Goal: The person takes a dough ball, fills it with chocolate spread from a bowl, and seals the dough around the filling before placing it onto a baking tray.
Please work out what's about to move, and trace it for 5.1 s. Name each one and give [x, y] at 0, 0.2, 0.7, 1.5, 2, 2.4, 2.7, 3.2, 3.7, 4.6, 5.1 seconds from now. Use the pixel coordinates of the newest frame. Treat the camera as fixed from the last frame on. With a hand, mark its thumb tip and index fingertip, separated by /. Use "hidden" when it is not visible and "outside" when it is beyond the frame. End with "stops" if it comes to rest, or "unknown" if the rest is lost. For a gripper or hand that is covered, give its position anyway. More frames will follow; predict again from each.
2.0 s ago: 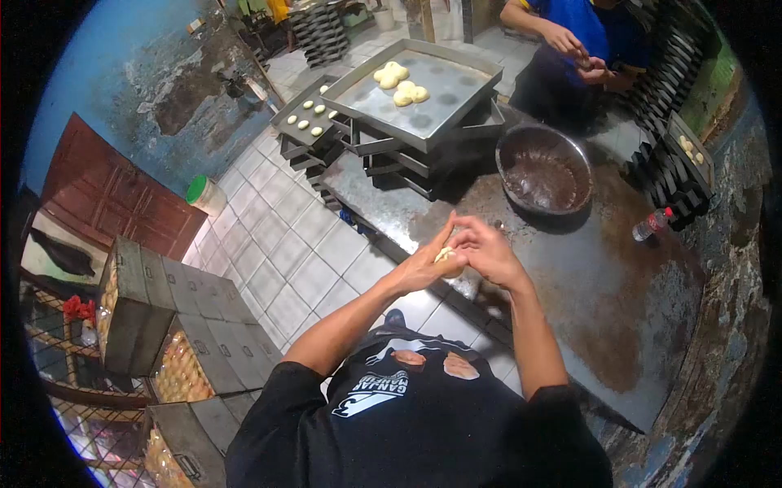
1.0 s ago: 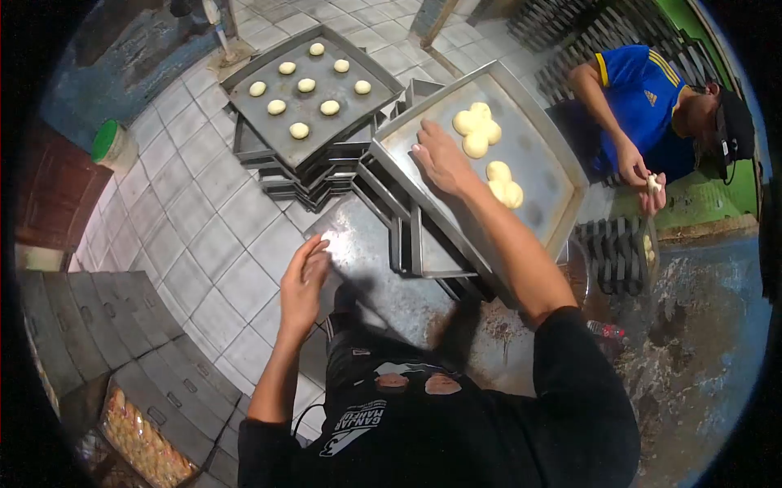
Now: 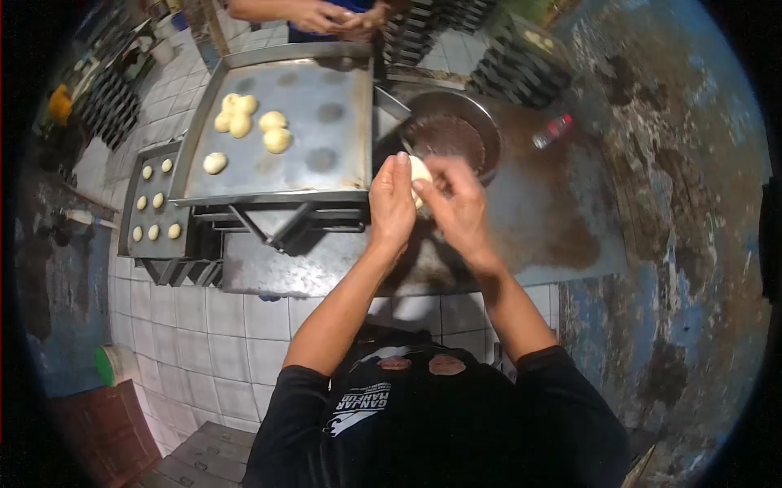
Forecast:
dough ball: [419, 178] [492, 231] [446, 285] [414, 167] [412, 163] [428, 195] [480, 226] [526, 267] [500, 283] [319, 104] [327, 109]
metal spoon: [452, 223] [452, 223] [452, 223] [447, 175] [436, 170] [457, 215] hidden hidden hidden [457, 225] [457, 225]
left hand: [403, 159]/[417, 169] [486, 214]/[488, 229] [456, 285]/[457, 275] [428, 168]/[405, 147] [425, 164]/[407, 152] [438, 206]/[429, 186] [493, 236]/[479, 215] [544, 264]/[538, 247] [515, 280]/[496, 253] [209, 177]/[203, 152] [168, 213]/[166, 193]
right hand: [420, 184]/[426, 167] [501, 237]/[496, 228] [469, 265]/[464, 262] [459, 165]/[462, 166] [457, 160]/[449, 167] [479, 219]/[476, 206] [503, 232]/[495, 208] [540, 260]/[534, 247] [518, 271]/[507, 248] [307, 108]/[321, 100] [295, 89]/[310, 91]

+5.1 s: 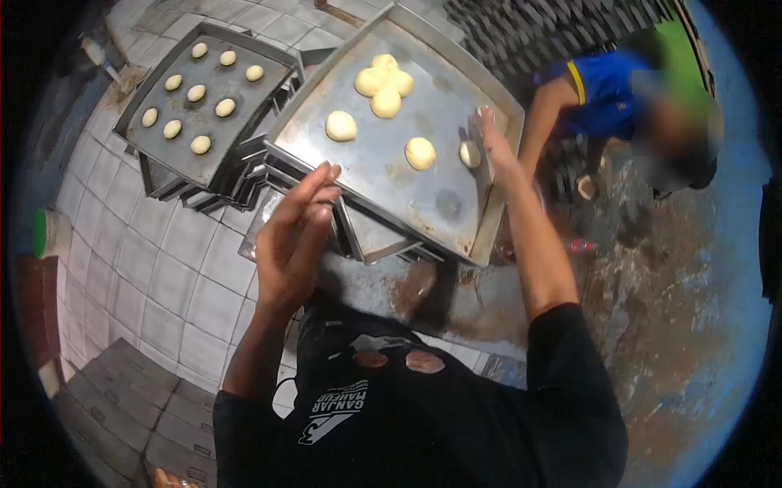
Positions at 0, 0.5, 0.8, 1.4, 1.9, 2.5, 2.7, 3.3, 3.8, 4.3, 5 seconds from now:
dough ball: [420, 152] [418, 163] [460, 281] [486, 353] [494, 309] [485, 258] [477, 256] [460, 258] [482, 284] [480, 256] [472, 272]
metal spoon: [475, 287] [475, 287] [475, 287] [475, 287] [476, 280] [494, 260] [501, 251] [503, 297] [522, 254] [509, 249] [508, 293]
left hand: [323, 211]/[322, 169] [380, 244]/[384, 225] [466, 284]/[468, 268] [481, 356]/[476, 346] [504, 326]/[504, 300] [497, 270]/[493, 248] [489, 265]/[485, 246] [466, 264]/[466, 254] [494, 295]/[490, 273] [491, 263]/[488, 248] [482, 283]/[481, 269]
right hand: [472, 123]/[466, 123] [423, 171]/[426, 160] [477, 294]/[482, 274] [504, 364]/[505, 356] [476, 298]/[480, 291] [525, 254]/[525, 255] [519, 256]/[515, 259] [509, 314]/[509, 304] [532, 256]/[529, 257] [524, 255]/[518, 254] [512, 309]/[513, 300]

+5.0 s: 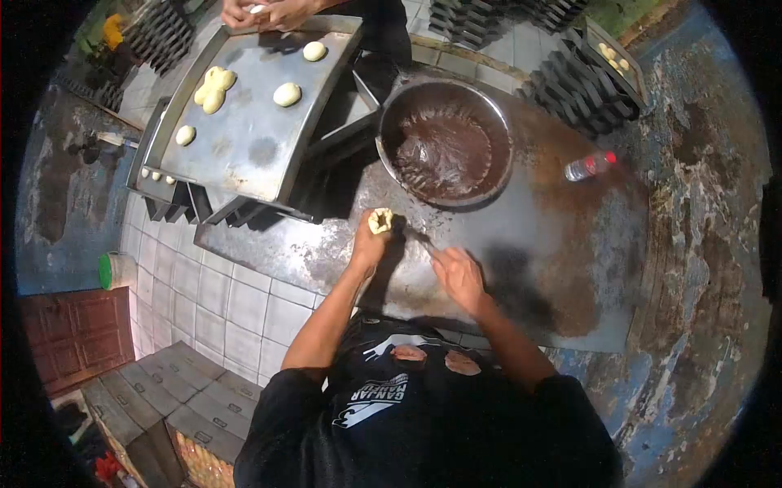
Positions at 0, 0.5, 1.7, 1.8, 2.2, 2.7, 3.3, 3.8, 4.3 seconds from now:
dough ball: [380, 221] [434, 291] [311, 323] [275, 306] [252, 144] stops
dough ball: [226, 79] [226, 79] [226, 79] [226, 79] [226, 79] [226, 79] [235, 75] [302, 193] [395, 305]
metal spoon: [423, 240] hidden [443, 254] stops
left hand: [391, 232]/[387, 214] [455, 305]/[450, 290] [268, 312]/[315, 288] [246, 299]/[269, 262] [156, 218]/[156, 193] [140, 203]/[141, 181] [211, 123]/[209, 104] [267, 169]/[295, 185] [400, 314]/[402, 297]
right hand: [438, 264]/[434, 249] [465, 309]/[474, 282] [292, 349]/[302, 319] [259, 310]/[257, 296] [241, 155]/[252, 137] [229, 130]/[237, 101] [221, 75]/[233, 70] [274, 215]/[283, 195] [396, 320]/[402, 307]

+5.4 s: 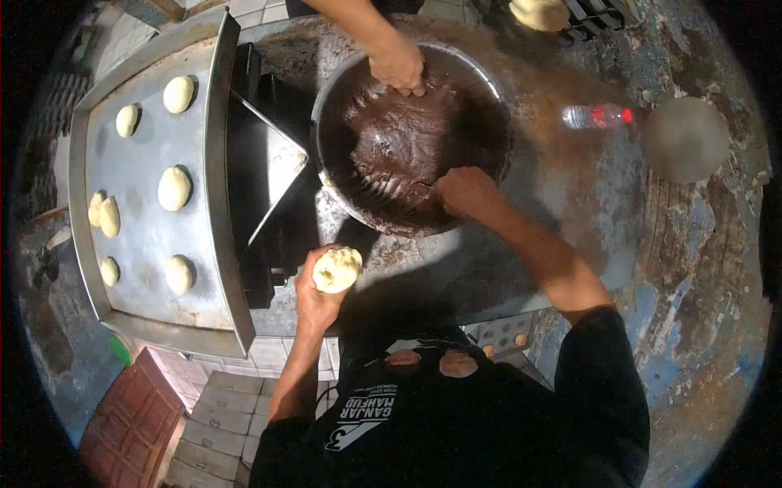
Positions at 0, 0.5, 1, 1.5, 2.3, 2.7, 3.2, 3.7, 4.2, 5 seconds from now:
dough ball: [337, 270] [336, 261] [356, 265] [372, 268] [453, 395] [419, 434] [298, 455] [133, 285] [140, 272] [140, 272]
dough ball: [110, 217] [110, 217] [110, 217] [110, 217] [110, 217] [110, 217] [110, 217] [110, 217] [110, 217] [383, 419]
metal spoon: [430, 189] [416, 202] [407, 228] [419, 270] [413, 261] stops
left hand: [353, 273]/[338, 250] [357, 266]/[337, 241] [372, 271]/[351, 249] [374, 279]/[362, 261] [468, 418]/[468, 402] [435, 446]/[416, 427] [268, 478]/[270, 440] [149, 386]/[126, 366] [137, 383]/[124, 370] [369, 447]/[379, 441]
right hand: [449, 196]/[453, 195] [445, 205]/[437, 209] [436, 248]/[430, 249] [435, 309]/[431, 292] [470, 400]/[469, 374] [445, 445]/[443, 427] [295, 474]/[286, 457] [134, 304]/[116, 284] [94, 238]/[104, 212] [383, 444]/[379, 429]

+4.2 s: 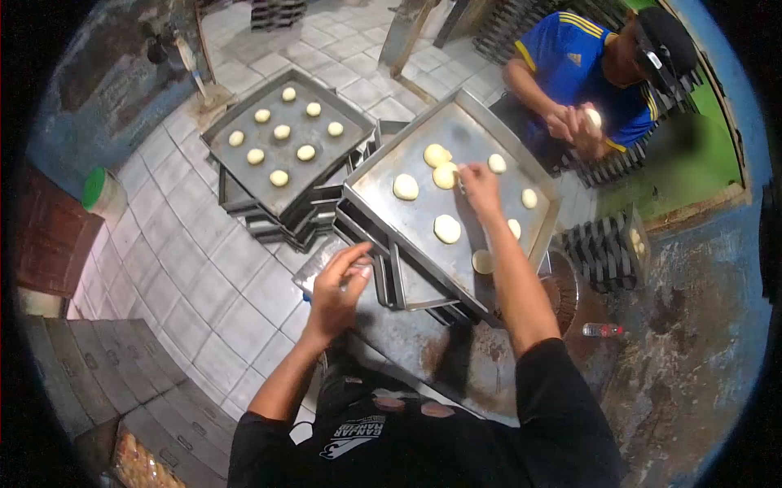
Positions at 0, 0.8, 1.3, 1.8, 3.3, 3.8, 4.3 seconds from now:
dough ball: [446, 176] [533, 409] [485, 412] [513, 348] [529, 386] [537, 423] [527, 432]
metal spoon: [499, 357] [499, 357] [499, 357] [538, 330] [484, 332] [484, 332] hidden
left hand: [363, 273]/[368, 247] [547, 406]/[538, 415] [492, 420]/[492, 410] [523, 357]/[526, 341] [531, 400]/[532, 379] [551, 433]/[553, 419] [538, 438]/[535, 421]
right hand: [452, 172]/[455, 171] [535, 420]/[537, 408] [505, 408]/[505, 403] [552, 344]/[550, 340] [544, 397]/[550, 383] [546, 428]/[547, 418] [544, 436]/[549, 420]

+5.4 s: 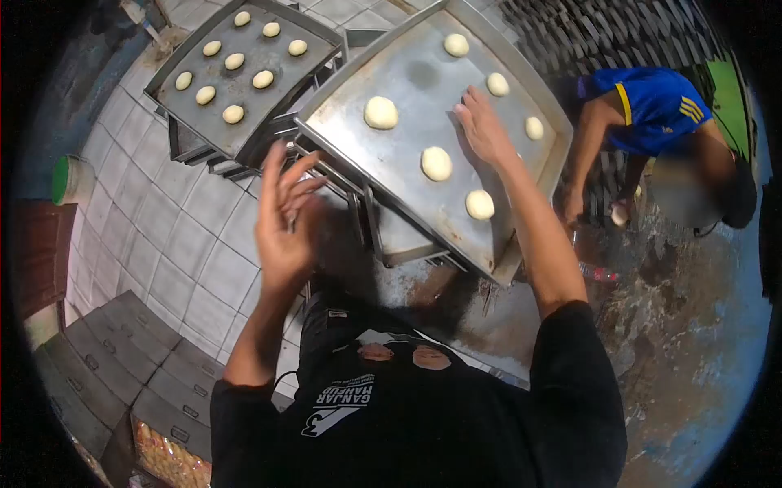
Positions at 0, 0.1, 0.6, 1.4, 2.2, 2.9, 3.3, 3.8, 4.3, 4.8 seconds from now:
metal baking tray: [440, 132] [440, 132] [440, 132] [440, 132] [440, 132] [440, 132] [456, 131] [458, 142] [449, 126] [437, 121]
left hand: [318, 199]/[285, 149] [281, 191]/[248, 151] [262, 162]/[240, 124] [227, 198]/[204, 165] [252, 346]/[212, 315] [275, 363]/[242, 332] [291, 128]/[269, 89] [332, 108]/[336, 92] [328, 103]/[330, 86] [281, 110]/[295, 75]
right hand: [451, 115]/[464, 95] [446, 114]/[458, 95] [482, 72]/[488, 65] [417, 34]/[414, 41] [506, 108]/[506, 91] [543, 207]/[539, 172] [516, 253]/[507, 238] [525, 264]/[517, 263] [527, 261]/[519, 241] [516, 289]/[527, 260]

